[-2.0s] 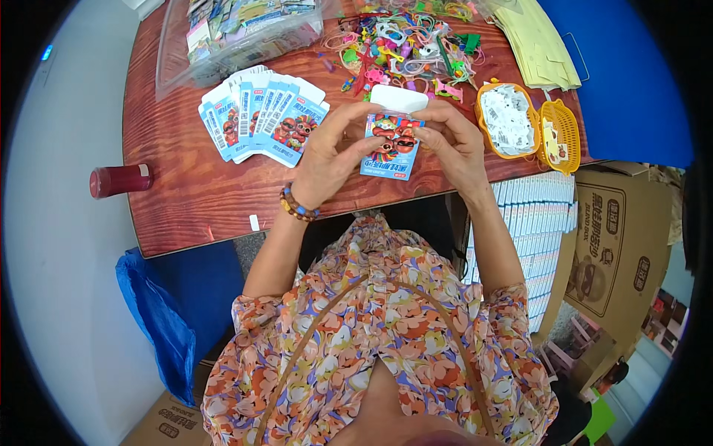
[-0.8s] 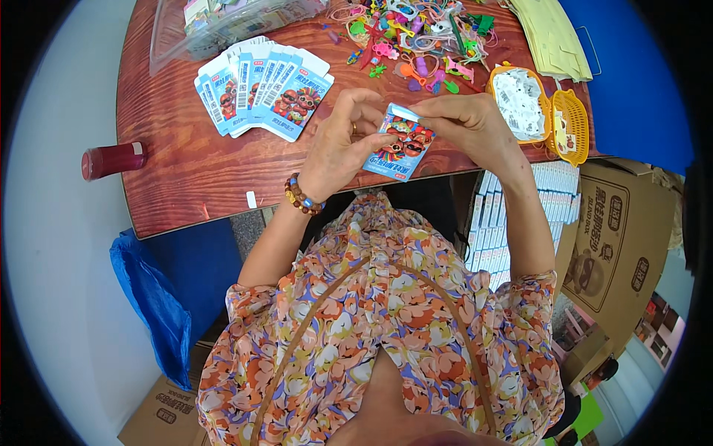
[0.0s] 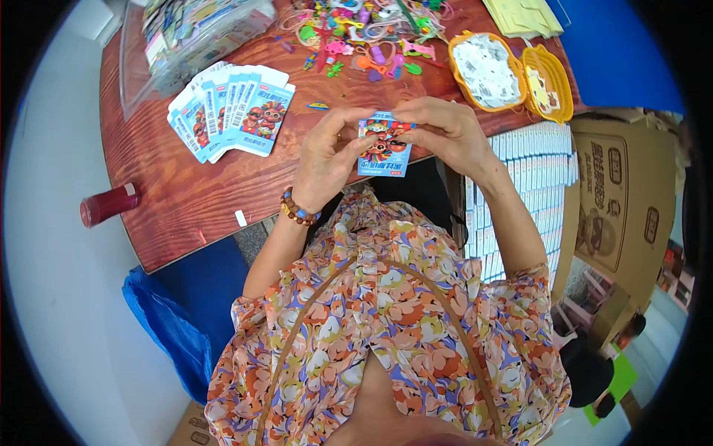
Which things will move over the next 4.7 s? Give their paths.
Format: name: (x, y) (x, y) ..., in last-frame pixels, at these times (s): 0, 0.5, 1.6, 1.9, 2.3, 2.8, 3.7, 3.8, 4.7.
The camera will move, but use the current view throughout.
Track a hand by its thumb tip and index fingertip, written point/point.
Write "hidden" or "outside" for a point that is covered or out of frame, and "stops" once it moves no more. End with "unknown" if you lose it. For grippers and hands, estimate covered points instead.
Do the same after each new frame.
blue cartoon-printed small box: (384, 145) (394, 167) hidden hidden hidden hidden hidden hidden hidden
blue cartoon-printed small box: (263, 117) (263, 117) (263, 117) (266, 114) (257, 113) (288, 125) (328, 130) (328, 134) (341, 151)
blue cartoon-printed small box: hidden hidden hidden hidden hidden (245, 104) (251, 122) stops
left hand: (373, 141)/(370, 112) (382, 156)/(387, 133) (328, 145)/(320, 121) (279, 129)/(240, 105) (257, 130)/(237, 108) (289, 141)/(256, 107) (320, 132)/(306, 114) (321, 135)/(301, 107) (339, 149)/(319, 108)
right hand: (409, 134)/(396, 114) (406, 154)/(401, 135) (474, 226)/(478, 229) (472, 206)/(474, 205) (343, 122)/(340, 109) (305, 102)/(306, 103) (351, 105)/(340, 93) (352, 104)/(340, 95) (355, 102)/(343, 102)

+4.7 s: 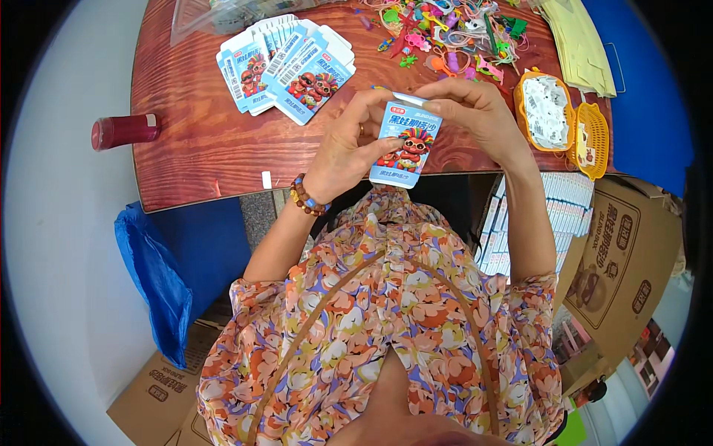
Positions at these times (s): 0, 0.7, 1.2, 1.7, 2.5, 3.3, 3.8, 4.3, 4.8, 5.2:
blue cartoon-printed small box: (405, 144) (411, 146) (416, 151) (420, 154) (419, 153) (412, 154) (407, 107) (389, 111) (392, 110) (360, 98)
small purple toy: hidden hidden hidden hidden (452, 61) (452, 61) (452, 61) (443, 64) (413, 107) (443, 78)
left hand: (400, 140)/(393, 94) (407, 147)/(391, 89) (413, 150)/(409, 100) (415, 153)/(412, 109) (414, 146)/(393, 84) (409, 137)/(414, 106) (422, 144)/(377, 70) (394, 138)/(369, 88) (388, 137)/(373, 85) (364, 121)/(336, 77)
right hand: (432, 102)/(418, 97) (433, 126)/(425, 106) (434, 130)/(426, 106) (434, 127)/(425, 103) (426, 131)/(411, 110) (434, 131)/(424, 113) (415, 110)/(395, 107) (443, 65)/(454, 64) (424, 114)/(418, 102) (448, 89)/(445, 75)

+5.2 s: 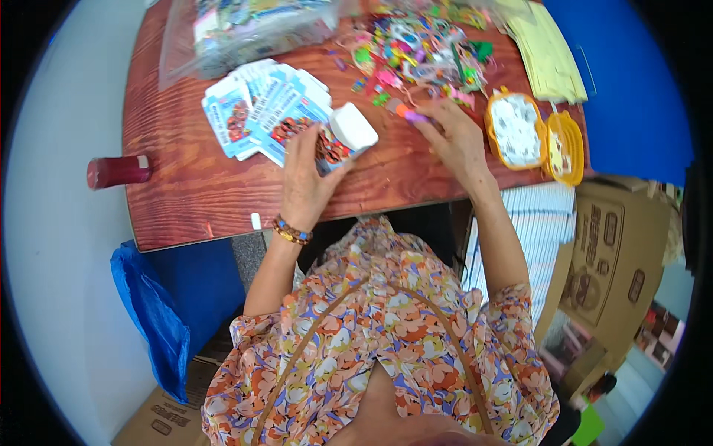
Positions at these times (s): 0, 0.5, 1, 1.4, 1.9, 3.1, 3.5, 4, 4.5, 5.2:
blue cartoon-printed small box: (340, 142) (337, 169) (318, 167) (300, 146) (346, 140) (363, 146) (360, 143) (377, 142) (374, 135) (369, 126)
silvery card packet: hidden hidden (288, 19) (280, 29) (374, 127) hidden hidden hidden hidden hidden
pink elastic loop: hidden hidden hidden hidden hidden hidden (427, 94) (401, 125) (387, 131) hidden
left hand: (345, 162)/(317, 122) (349, 194)/(315, 145) (332, 193)/(296, 147) (317, 168)/(276, 131) (352, 167)/(326, 114) (364, 172)/(345, 125) (364, 171)/(340, 125) (376, 169)/(356, 120) unknown
right hand: (420, 125)/(417, 112) (295, 9)/(297, 5) (297, 22)/(295, 9) (278, 10)/(281, 3) (368, 108)/(363, 98) (407, 124)/(406, 110) (431, 104)/(436, 103) (412, 122)/(408, 122) (397, 122)/(400, 118) (399, 140)/(401, 121)

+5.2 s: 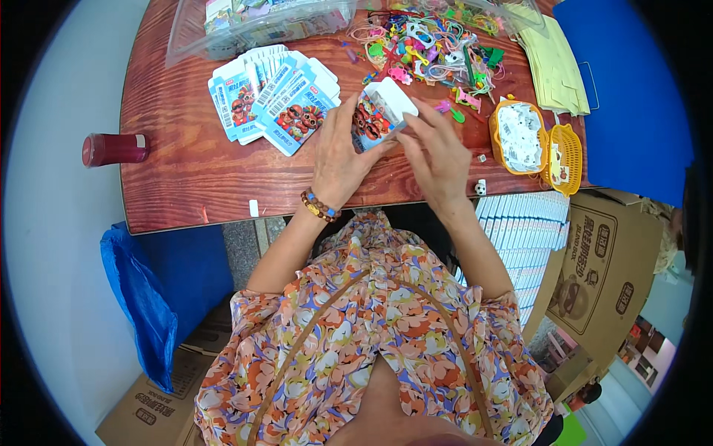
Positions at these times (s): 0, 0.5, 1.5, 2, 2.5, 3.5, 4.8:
blue cartoon-printed small box: (377, 117) (372, 131) (458, 144) (453, 142) (434, 141) (427, 141) (418, 129)
small white sachet: hidden (517, 132) (480, 154) hidden hidden hidden hidden
small yellow cartoon card: hidden hidden hidden hidden (555, 166) (566, 156) hidden
left hand: (387, 144)/(356, 94) (381, 155)/(358, 104) (446, 165)/(456, 115) (444, 165)/(448, 114) (430, 167)/(426, 114) (422, 168)/(416, 114) (419, 153)/(404, 100)
right hand: (406, 134)/(411, 115) (513, 130)/(516, 124) (485, 146)/(481, 153) (479, 146)/(468, 151) (561, 155)/(562, 156) (568, 151)/(568, 154) (424, 149)/(432, 125)

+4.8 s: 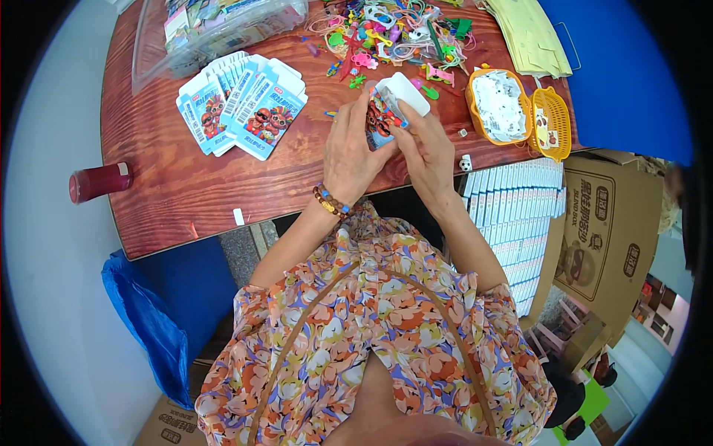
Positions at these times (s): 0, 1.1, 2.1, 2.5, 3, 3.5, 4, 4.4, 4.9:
blue cartoon-printed small box: (389, 114) (383, 148) (382, 162) (384, 167) (392, 164) (418, 181) (501, 259) (491, 254) (477, 247)
left hand: (394, 137)/(369, 86) (372, 150)/(371, 116) (379, 162)/(358, 120) (382, 166)/(368, 120) (384, 159)/(384, 127) (391, 175)/(396, 150) (399, 186)/(408, 152) (352, 167)/(355, 137) (281, 123)/(246, 90)
right hand: (399, 132)/(403, 107) (403, 133)/(399, 114) (402, 136)/(388, 126) (409, 148)/(395, 134) (414, 152)/(403, 134) (423, 171)/(416, 151) (499, 250)/(504, 252) (468, 232)/(469, 233) (473, 226)/(475, 231)

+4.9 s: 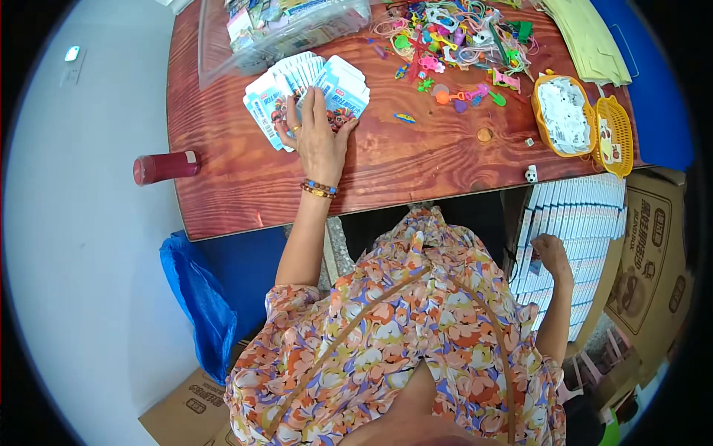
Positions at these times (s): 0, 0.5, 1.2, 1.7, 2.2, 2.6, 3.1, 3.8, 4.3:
blue cartoon-printed small box: (341, 108) (346, 112) (408, 141) (415, 138) (422, 155) (426, 167) (434, 177) (437, 176) (440, 180)
left hand: (352, 123)/(317, 89) (337, 120)/(315, 94) (413, 167)/(385, 116) (425, 146)/(400, 122) (418, 158)/(403, 111) (420, 162)/(413, 126) (429, 172)/(417, 130) (435, 175)/(422, 126) (437, 174)/(431, 130)
right hand: (534, 242)/(536, 247) (497, 181)/(494, 171) (428, 123)/(417, 109) (440, 131)/(438, 106) (447, 130)/(436, 121) (454, 124)/(443, 110) (457, 137)/(444, 128) (460, 157)/(447, 138) (461, 158)/(450, 134)

